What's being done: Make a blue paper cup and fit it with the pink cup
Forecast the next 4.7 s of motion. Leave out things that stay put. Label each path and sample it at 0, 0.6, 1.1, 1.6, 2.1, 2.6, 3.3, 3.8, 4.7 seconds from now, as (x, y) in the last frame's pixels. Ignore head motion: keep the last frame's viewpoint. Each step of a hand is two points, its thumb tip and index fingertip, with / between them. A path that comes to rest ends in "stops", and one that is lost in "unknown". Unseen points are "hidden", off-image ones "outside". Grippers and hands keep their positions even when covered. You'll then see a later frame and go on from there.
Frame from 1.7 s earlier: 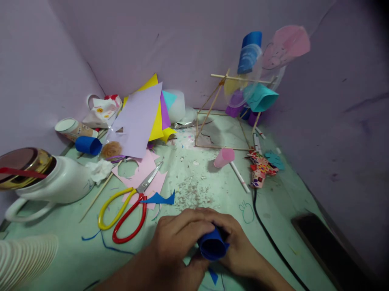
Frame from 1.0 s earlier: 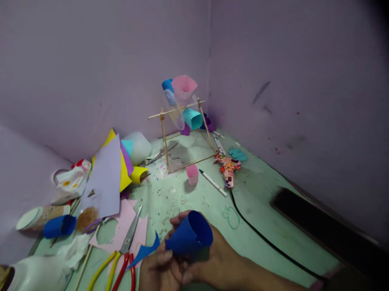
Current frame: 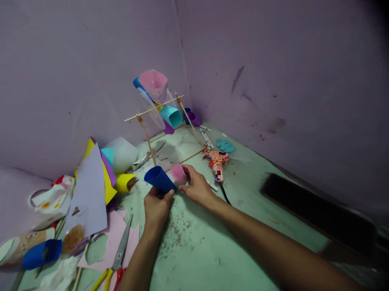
rolled blue paper cone: (160, 180) (161, 185) (145, 191) (142, 239) (134, 239) (155, 234) (160, 232) (167, 223) (163, 222)
small pink paper cup: (178, 175) (176, 179) (172, 178) (170, 184) stops
left hand: (175, 189)/(169, 184) (175, 194)/(172, 191) (163, 203)/(159, 200) (155, 252)/(156, 250) (153, 251)/(151, 237) (171, 258)/(169, 240) (162, 252)/(167, 244) (170, 261)/(164, 236) (155, 258)/(156, 238)
right hand: (180, 187)/(179, 166) (183, 188)/(176, 175) (176, 187)/(176, 174) (180, 196)/(179, 177) (190, 183)/(191, 172) (152, 255)/(155, 238) (152, 244)/(157, 240) (156, 235)/(164, 229) (158, 242)/(170, 245)

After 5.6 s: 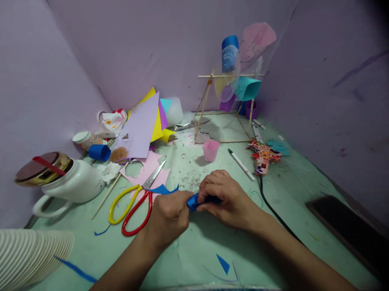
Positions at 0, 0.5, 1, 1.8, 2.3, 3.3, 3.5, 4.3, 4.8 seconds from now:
rolled blue paper cone: (198, 200) (199, 196) (197, 177) (201, 173) (191, 178) (190, 193) (198, 195) (199, 183) (203, 179)
left hand: (184, 201)/(196, 200) (182, 201)/(193, 199) (166, 189)/(176, 182) (171, 182)/(176, 171) (186, 187)/(180, 176) (196, 198)/(196, 189) (197, 202)/(199, 200) (206, 202)/(201, 194) (204, 201)/(203, 200)
right hand: (195, 208)/(199, 204) (203, 204)/(197, 212) (224, 160)/(225, 157) (209, 177)/(211, 172) (211, 179)/(214, 169) (201, 216)/(203, 164) (193, 211)/(192, 184) (194, 203)/(194, 180) (197, 193)/(198, 174)

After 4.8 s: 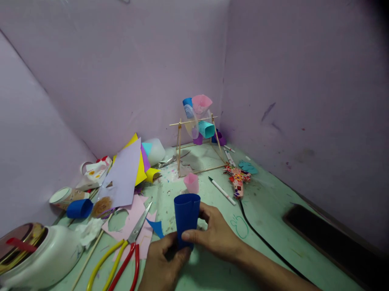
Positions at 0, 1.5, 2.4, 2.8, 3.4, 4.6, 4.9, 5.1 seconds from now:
rolled blue paper cone: (187, 218) (187, 210) (187, 214) stops
left hand: (190, 243)/(191, 242) (186, 236)/(185, 228) (187, 238)/(186, 247) (187, 238)/(189, 236) (185, 241)/(188, 246) (186, 242)/(189, 234) (186, 240)/(190, 232) (186, 241)/(188, 237)
right hand: (180, 237)/(180, 214) (179, 235)/(181, 221) (182, 242)/(182, 227) stops

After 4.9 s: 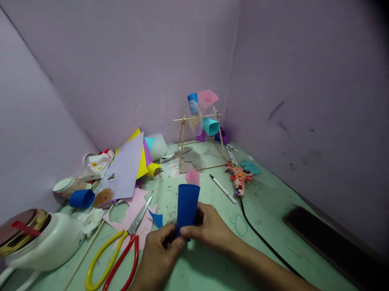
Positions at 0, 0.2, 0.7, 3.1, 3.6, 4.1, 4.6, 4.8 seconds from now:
floral hot glue gun: (239, 177) (239, 177) (239, 177) (239, 177) (236, 171) (233, 146) (229, 115) (223, 117)
right hand: (181, 233)/(183, 218) (180, 234)/(183, 218) (180, 234)/(183, 218) outside/(378, 240) (235, 175)/(239, 183) unknown

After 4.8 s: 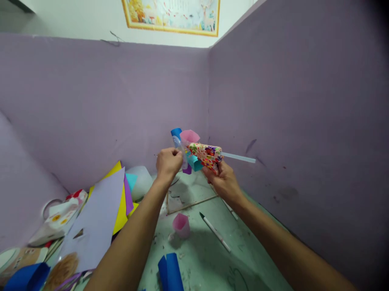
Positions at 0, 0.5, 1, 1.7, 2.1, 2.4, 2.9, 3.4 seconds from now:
floral hot glue gun: (207, 155) (200, 150) (199, 148) (198, 148) (190, 152) (191, 155) (189, 156) (185, 155)
left hand: (180, 154)/(182, 156) (189, 156)/(185, 159) (188, 158)/(187, 158) (191, 157)/(187, 158) (192, 154)/(188, 157) (191, 157)/(190, 160) (186, 156)/(188, 158) (184, 157)/(187, 161)
right hand: (203, 167)/(202, 159) (198, 163)/(199, 155) (195, 160)/(196, 151) (194, 159)/(198, 152) (197, 162)/(192, 149) (201, 158)/(192, 150) (204, 158)/(193, 150) (201, 164)/(191, 148)

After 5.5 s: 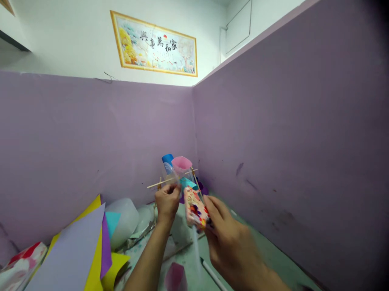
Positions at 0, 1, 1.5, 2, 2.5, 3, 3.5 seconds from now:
floral hot glue gun: (196, 208) outside stops
right hand: (212, 226)/(202, 199) (220, 218)/(206, 203) (180, 174)/(174, 169) (180, 174)/(173, 172) (177, 173)/(168, 168) (177, 173)/(168, 168) (177, 173)/(170, 167)

